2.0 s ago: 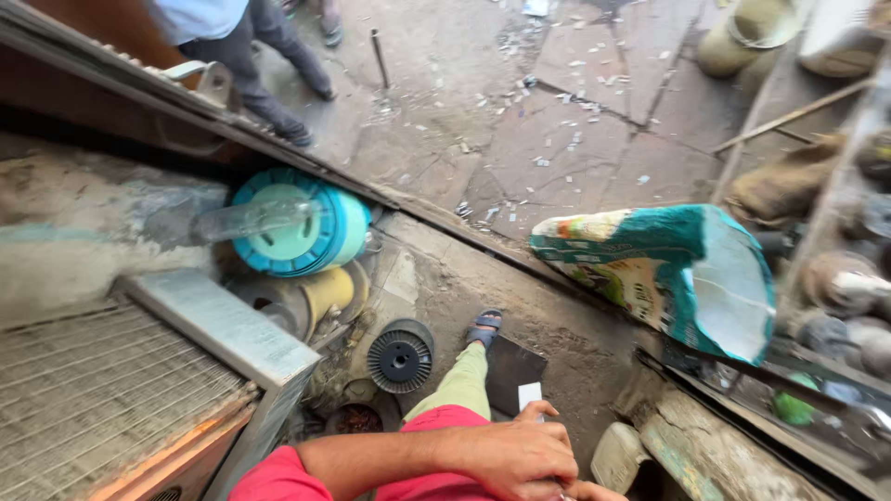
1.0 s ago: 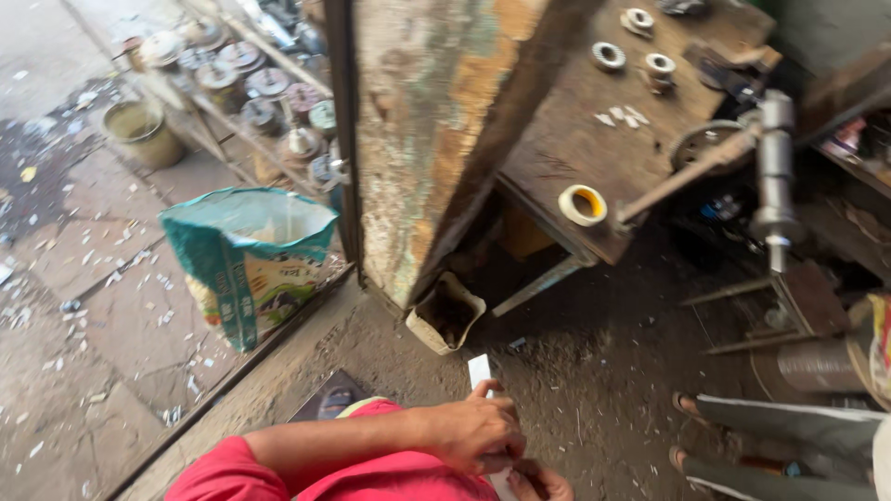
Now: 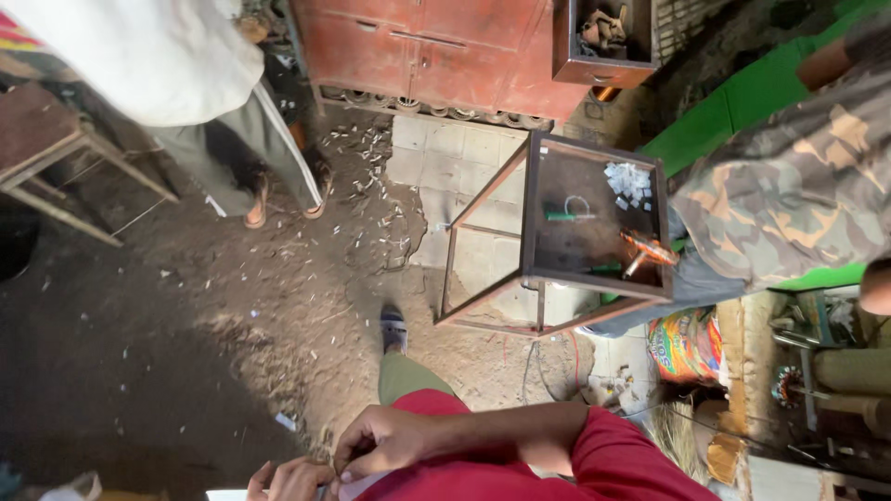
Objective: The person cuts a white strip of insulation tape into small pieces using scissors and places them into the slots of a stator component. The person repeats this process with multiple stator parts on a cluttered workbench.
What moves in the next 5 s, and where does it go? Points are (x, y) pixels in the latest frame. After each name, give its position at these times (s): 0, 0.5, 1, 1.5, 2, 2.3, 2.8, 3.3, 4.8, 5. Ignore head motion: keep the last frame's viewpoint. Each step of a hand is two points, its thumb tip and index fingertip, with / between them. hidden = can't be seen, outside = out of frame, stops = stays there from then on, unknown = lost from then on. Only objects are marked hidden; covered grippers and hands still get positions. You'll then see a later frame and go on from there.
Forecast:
long white insulation strip: (271, 495) (307, 404) (373, 354) (299, 331) (256, 421) (282, 415) (289, 427) (283, 429) (285, 435) (278, 433)
left hand: (340, 477)/(331, 477) (344, 427)/(347, 414) (406, 368)/(407, 358) (338, 328)/(335, 318) (274, 399)/(263, 395) (289, 396)/(278, 397) (298, 397)/(286, 401) (303, 395)/(292, 393) (304, 393)/(286, 394) (301, 392)/(284, 393)
right hand: (350, 480)/(348, 482) (373, 424)/(366, 421) (419, 376)/(409, 372) (361, 322)/(354, 325) (292, 352)/(296, 357) (307, 353)/(300, 360) (320, 341)/(315, 350) (315, 347)/(313, 352) (313, 340)/(308, 349) (306, 344)/(301, 353)

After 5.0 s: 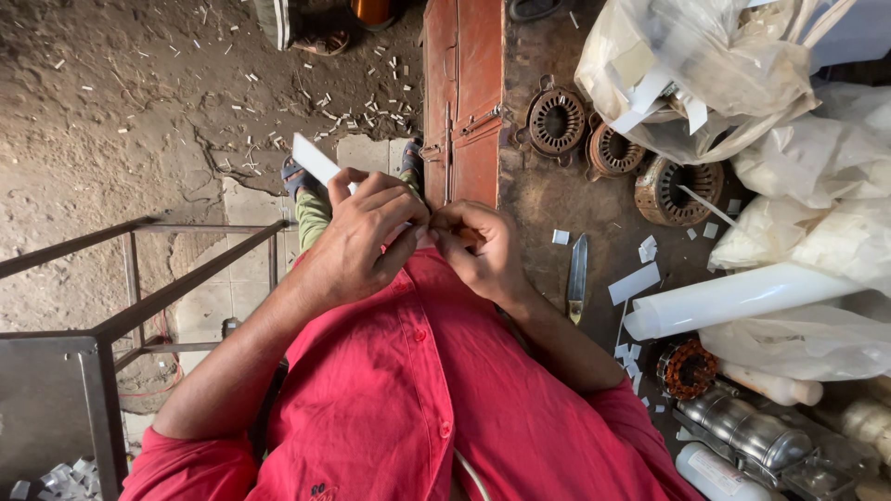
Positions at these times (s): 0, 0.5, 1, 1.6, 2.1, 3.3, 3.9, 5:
long white insulation strip: (359, 195) (360, 198) (353, 193) (346, 193) (356, 191) (359, 168) (372, 172) (358, 166)

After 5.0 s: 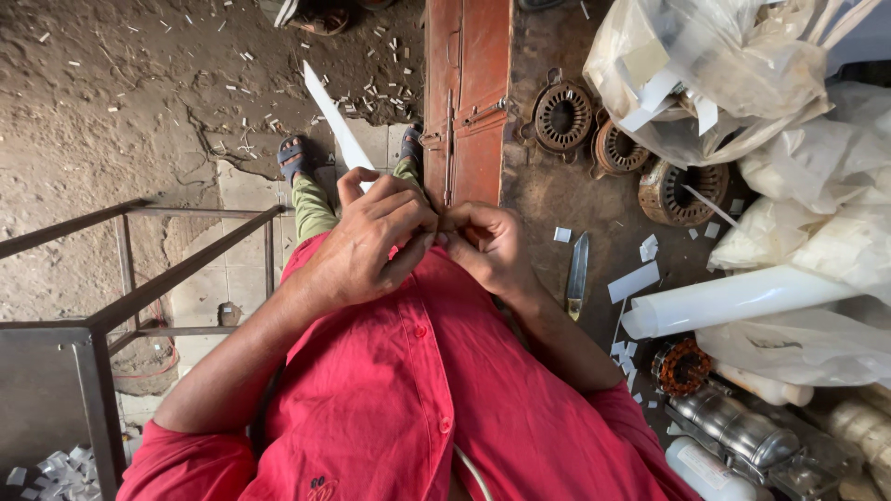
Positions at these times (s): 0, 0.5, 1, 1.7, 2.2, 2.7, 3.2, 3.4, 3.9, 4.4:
long white insulation strip: (356, 156) (337, 210) (395, 186) (403, 180) (406, 202) (425, 197) (517, 177) (541, 185) (552, 187) (552, 187)
small white insulation piece: (562, 235) (562, 235) (562, 235) (562, 235) (562, 235) (562, 235) (562, 235) (568, 228) (566, 213) (564, 199)
left hand: (426, 245)/(429, 234) (172, 252)/(212, 252) (387, 204)/(391, 183) (350, 190)/(342, 180) (369, 210)/(359, 196) (392, 208)/(393, 204) (478, 181)/(477, 171) (485, 192)/(490, 162) (379, 249)/(366, 246) (386, 249)/(387, 235)
right hand: (441, 238)/(438, 232) (396, 201)/(396, 184) (409, 188)/(406, 178) (439, 178)/(437, 177) (434, 199)/(434, 193) (455, 192)/(458, 184) (619, 247)/(620, 245) (546, 246)/(557, 235) (502, 229)/(514, 217) (549, 211)/(556, 198)

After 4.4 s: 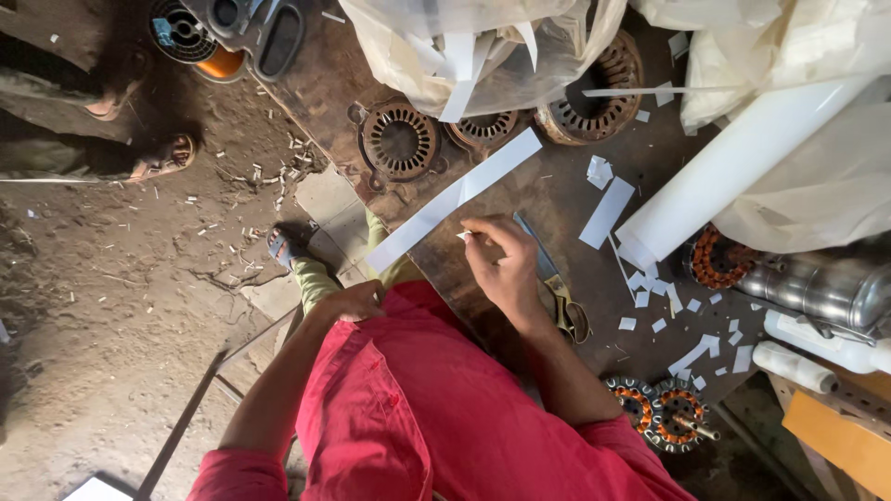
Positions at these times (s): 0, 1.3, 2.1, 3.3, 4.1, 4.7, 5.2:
small white insulation piece: (464, 235) (414, 377) (447, 343) (442, 258) (433, 259) (431, 261) hidden
round slotted stator with mounting lugs: (398, 141) (398, 141) (398, 141) (422, 235) (420, 240) (407, 241) (413, 238)
left hand: (388, 314)/(385, 296) (399, 376)/(404, 354) (452, 337)/(451, 329) (412, 230)/(411, 206) (417, 240)/(410, 211) (415, 244)/(406, 216) (422, 252)/(411, 222)
right hand: (470, 237)/(466, 222) (424, 357)/(427, 346) (469, 340)/(453, 312) (439, 265)/(445, 258) (439, 255)/(447, 254) (443, 268)/(444, 258) (441, 259)/(453, 242)

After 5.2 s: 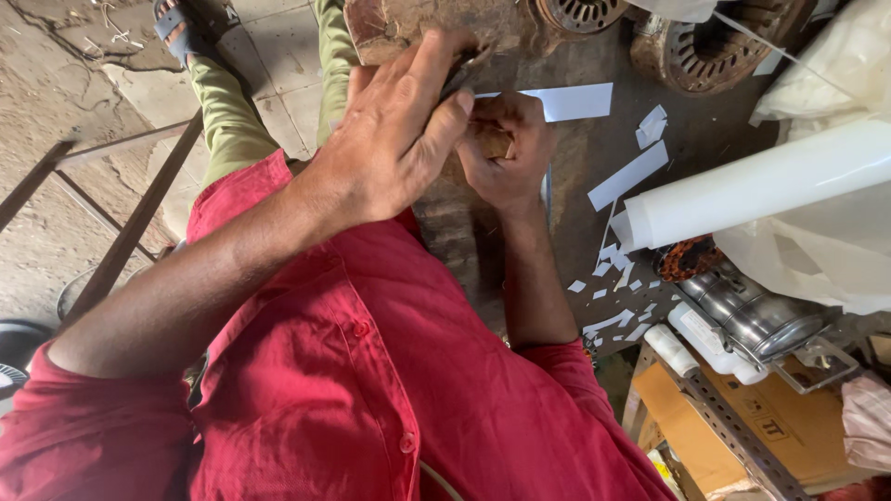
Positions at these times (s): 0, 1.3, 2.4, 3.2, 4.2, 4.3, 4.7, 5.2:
small white insulation piece: hidden hidden (459, 106) (494, 121) (286, 58) (324, 119) (346, 159) (355, 195)
round slotted stator with mounting lugs: (459, 75) (438, 75) (476, 90) (500, 156) (509, 83) (467, 37) outside outside
left hand: (460, 104)/(459, 42) (473, 170)/(435, 26) (458, 131)/(463, 59) (482, 115)/(494, 64) (271, 80)/(257, 50) (280, 116)/(287, 93) (304, 165)/(317, 149) (322, 205)/(325, 198)
right hand: (455, 121)/(487, 104) (477, 83)/(496, 59) (461, 114)/(515, 82) (459, 172)/(476, 134) (451, 110)/(493, 81) (426, 72)/(467, 25) (364, 181)/(363, 138) (372, 192)/(372, 181)

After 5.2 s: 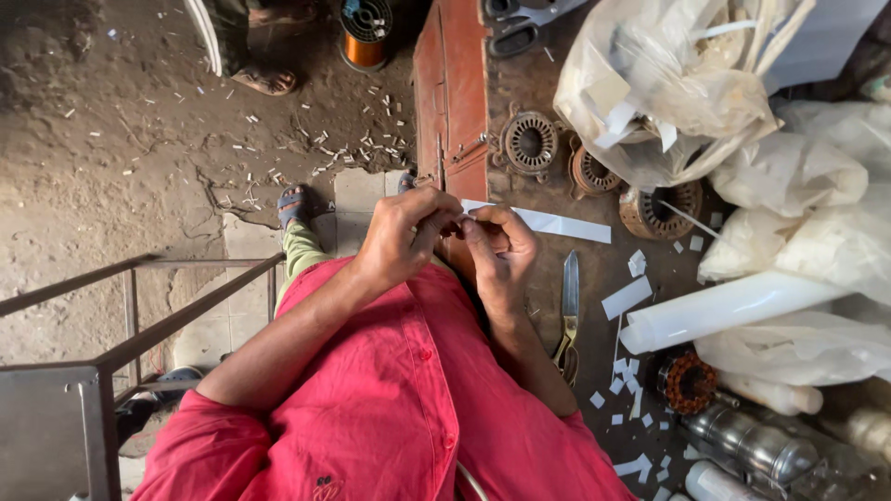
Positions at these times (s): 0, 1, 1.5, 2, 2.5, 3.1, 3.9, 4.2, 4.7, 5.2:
long white insulation strip: (529, 220) (529, 220) (529, 220) (529, 220) (529, 220) (518, 208) (563, 171) (587, 168) (504, 169) (539, 189)
small white insulation piece: (464, 216) (458, 234) (456, 242) (436, 256) (424, 240) (463, 237) (517, 233) (518, 244) (520, 262) (523, 252)
left hand: (450, 212)/(452, 209) (470, 239)/(460, 212) (456, 245)/(454, 234) (430, 258)/(433, 244) (423, 240)/(428, 234) (420, 226)/(422, 220) (517, 229)/(518, 225) (542, 254)/(549, 245) (516, 255)/(527, 246) (517, 255)/(526, 246)
right hand: (468, 222)/(472, 214) (464, 229)/(477, 230) (472, 225)/(469, 225) (461, 243)/(463, 238) (441, 265)/(438, 255) (546, 230)/(556, 223) (620, 175)/(630, 167) (578, 214)/(568, 208) (520, 214)/(508, 205) (537, 220)/(527, 222)

